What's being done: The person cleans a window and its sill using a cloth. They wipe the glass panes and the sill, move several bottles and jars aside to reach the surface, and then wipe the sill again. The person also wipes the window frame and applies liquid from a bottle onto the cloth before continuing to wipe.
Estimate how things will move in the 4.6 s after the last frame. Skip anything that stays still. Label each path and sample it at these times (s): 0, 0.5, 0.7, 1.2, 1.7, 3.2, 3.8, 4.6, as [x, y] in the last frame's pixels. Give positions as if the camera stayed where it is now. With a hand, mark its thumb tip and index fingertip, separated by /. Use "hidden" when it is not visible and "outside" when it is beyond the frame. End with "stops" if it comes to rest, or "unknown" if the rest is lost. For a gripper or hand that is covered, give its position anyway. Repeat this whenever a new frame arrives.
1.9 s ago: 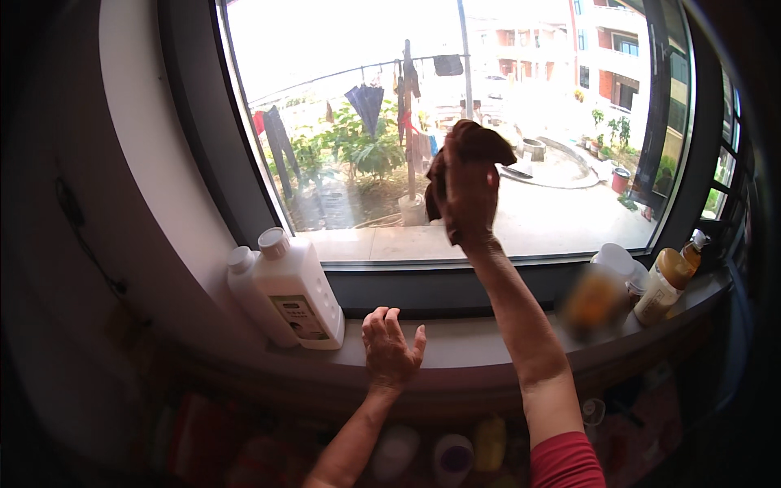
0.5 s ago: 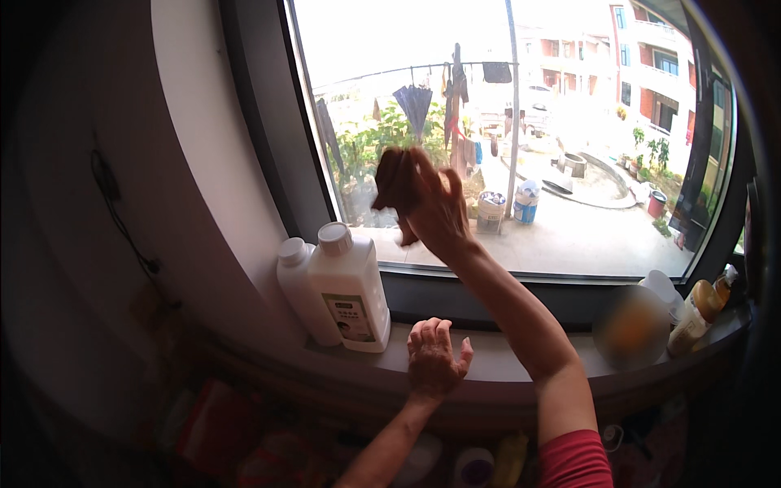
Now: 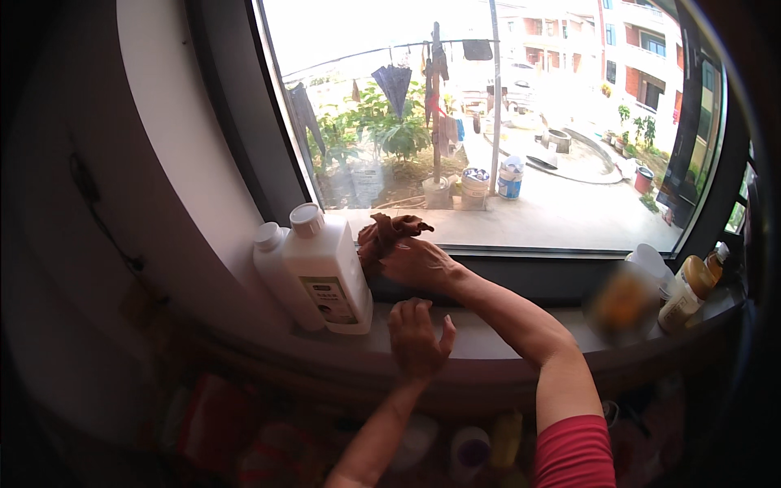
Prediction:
brown cloth: [387, 237] [472, 256] [473, 235] [434, 273] [485, 271] [526, 308] [572, 258] [505, 284]
left hand: [446, 319]/[429, 303] [440, 319]/[429, 312] [448, 320]/[435, 313] [443, 324]/[429, 311] [441, 321]/[433, 316] [438, 318]/[430, 313] [439, 319]/[432, 313] [382, 340]/[383, 327]
right hand: [384, 261]/[380, 250] [468, 232]/[461, 238] [439, 155]/[424, 132] [430, 278]/[409, 270] [499, 216]/[500, 221] [537, 273]/[527, 265] [589, 215]/[586, 203] [491, 304]/[498, 273]

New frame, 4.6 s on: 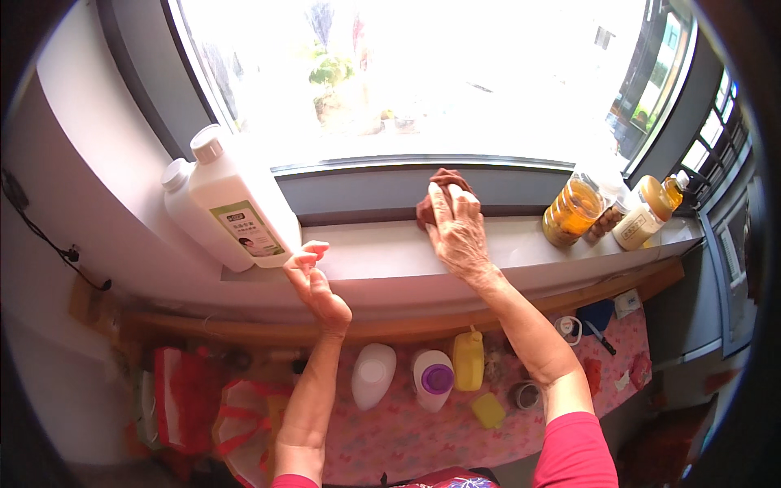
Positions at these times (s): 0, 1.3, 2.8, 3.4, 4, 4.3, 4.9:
brown cloth: [444, 195] [467, 185] [515, 310] [436, 254] [332, 216] [426, 60] [355, 145]
square white bottle with green label: [243, 201] [243, 201] [487, 191] [545, 198] stops
white baby powder bottle: [199, 217] [199, 217] [199, 217] [199, 217] [216, 210] [223, 214] [239, 210]
left hand: [315, 270]/[314, 255] [375, 251]/[352, 227] [490, 239]/[448, 218] [308, 231]/[252, 237] [264, 226]/[208, 226] [269, 234]/[225, 231] [293, 237]/[245, 229]
right hand: [431, 217]/[435, 183] [450, 196]/[452, 174] [525, 315]/[516, 297] [445, 250]/[456, 218] [328, 220]/[315, 204] [418, 67]/[430, 43] [344, 181]/[330, 174]

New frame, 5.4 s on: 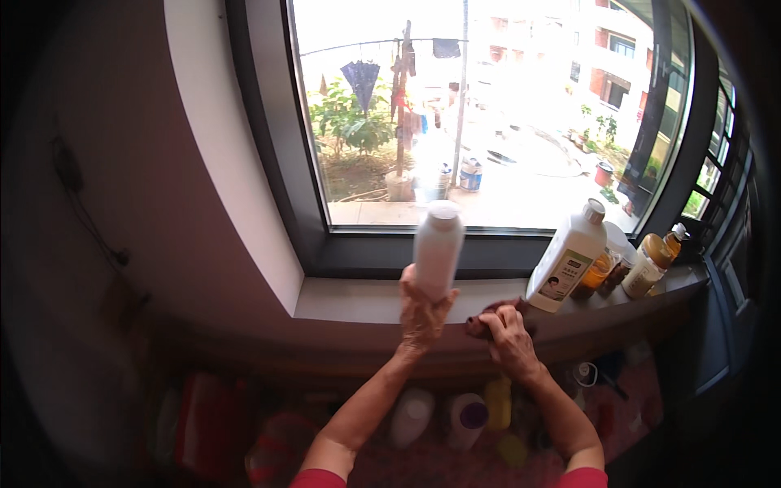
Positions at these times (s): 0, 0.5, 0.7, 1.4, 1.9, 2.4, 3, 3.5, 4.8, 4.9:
brown cloth: [491, 321] [401, 307] [403, 244] [369, 268] [347, 250] [355, 183] [324, 183] [292, 51] [260, 118] [263, 120]
white baby powder bottle: [437, 253] [469, 255] stops
left hand: [454, 292]/[415, 266] [376, 280]/[364, 268] [347, 281]/[330, 269] [318, 286]/[316, 281] [322, 286]/[318, 281] [340, 280]/[327, 279] [335, 286]/[324, 278] [337, 282]/[324, 279] [351, 294]/[342, 306] [352, 294]/[343, 305]
right hand: [491, 335]/[481, 318] [414, 317]/[412, 297] [402, 255]/[403, 236] [352, 258]/[357, 257] [340, 257]/[330, 243] [354, 176]/[362, 166] [305, 217]/[309, 173] [279, 90]/[285, 54] [260, 110]/[241, 81] [267, 127]/[246, 101]

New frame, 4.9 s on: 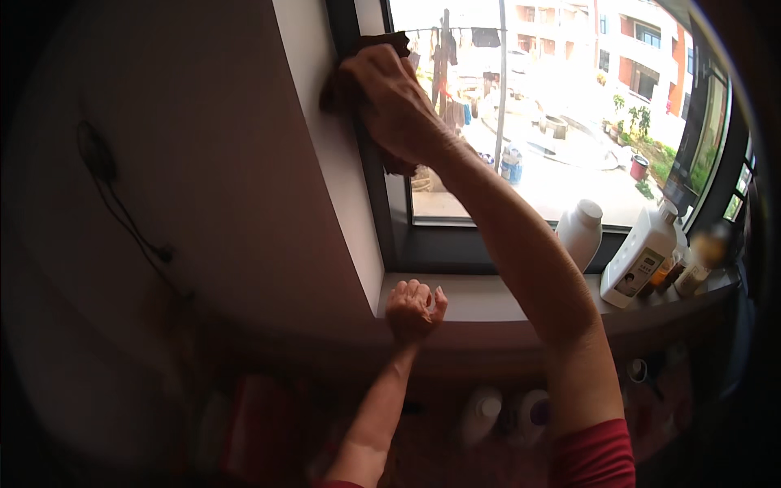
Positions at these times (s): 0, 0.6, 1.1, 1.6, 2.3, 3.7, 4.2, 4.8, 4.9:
brown cloth: [364, 95] [395, 259] [432, 233] [416, 286] [530, 277] [404, 235] [415, 286] [484, 317] [497, 323]
left hand: [436, 289]/[427, 302] [451, 352]/[450, 333] [430, 378]/[430, 375] [433, 369]/[432, 366] [368, 214]/[309, 179] [344, 178]/[310, 142] [350, 167]/[313, 134] [342, 171]/[310, 137] [342, 173]/[311, 138]
right hand: [367, 103]/[345, 71] [412, 260]/[388, 249] [439, 230]/[422, 211] [432, 307]/[416, 294] [539, 269]/[534, 266] [424, 244]/[418, 223] [406, 303]/[390, 287] [480, 338]/[467, 325] [499, 344]/[487, 332]

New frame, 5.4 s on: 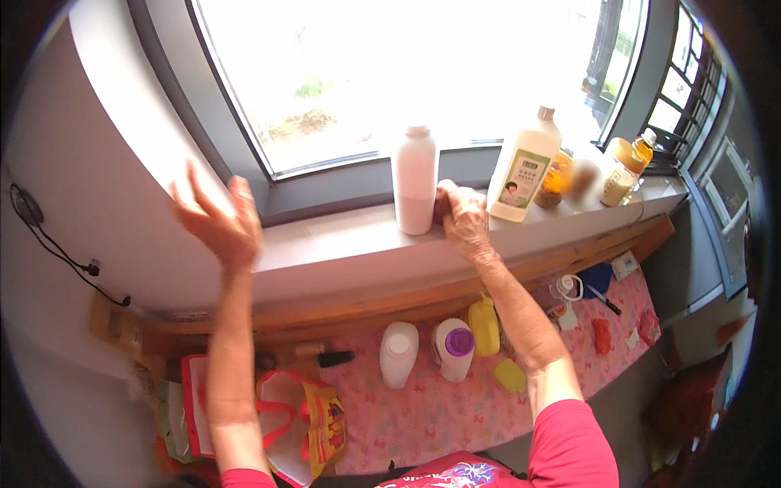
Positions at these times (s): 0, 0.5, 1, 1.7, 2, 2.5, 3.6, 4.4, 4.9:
brown cloth: [445, 200] [463, 263] [457, 199] [484, 341] [518, 345] [467, 405] [470, 421] [468, 397] [461, 376]
white baby powder bottle: [415, 181] [407, 170] [430, 261] [449, 388] [447, 393] [453, 426] [443, 431] [438, 405] [433, 413]
left hand: [236, 180]/[191, 161] [434, 194]/[386, 181] [452, 290]/[402, 260] [464, 409]/[430, 362] [459, 414]/[433, 376] [459, 431]/[437, 404] [451, 435]/[429, 413] [463, 437]/[436, 396] [449, 441]/[436, 402]
right hand: [451, 209]/[448, 186] [470, 255]/[466, 230] [465, 198]/[452, 175] [482, 338]/[470, 313] [512, 342]/[518, 327] [481, 418]/[471, 393] [470, 434]/[470, 418] [464, 436]/[466, 403] [468, 382]/[448, 353]

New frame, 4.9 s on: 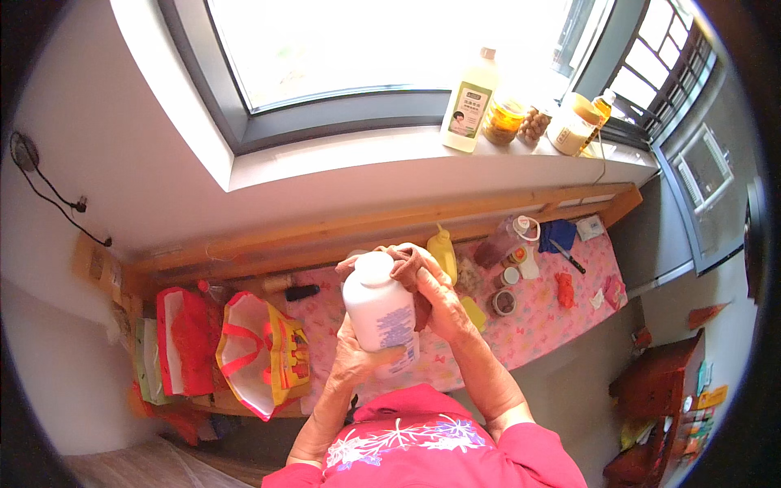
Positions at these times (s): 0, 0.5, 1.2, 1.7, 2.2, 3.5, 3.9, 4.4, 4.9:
brown cloth: [408, 271] [385, 305] [386, 276] [410, 296] [387, 291] [385, 258] [369, 270] [414, 276] [427, 271]
white baby powder bottle: [382, 310] [338, 281] [328, 275] [328, 256] [317, 275] [370, 333] [316, 278] [332, 258] [357, 284]
left hand: [401, 349]/[388, 309] [359, 317]/[352, 277] [355, 301]/[347, 268] [344, 287]/[314, 248] [347, 304]/[319, 266] [374, 318]/[352, 264] [331, 316]/[321, 246] [361, 278]/[317, 246] [389, 317]/[357, 277]
right hand: [414, 275]/[396, 250] [386, 330]/[389, 288] [374, 325]/[379, 292] [382, 313]/[403, 260] [371, 358]/[379, 311] [392, 282]/[359, 272] [366, 298]/[365, 264] [402, 266]/[403, 252] [424, 244]/[404, 252]

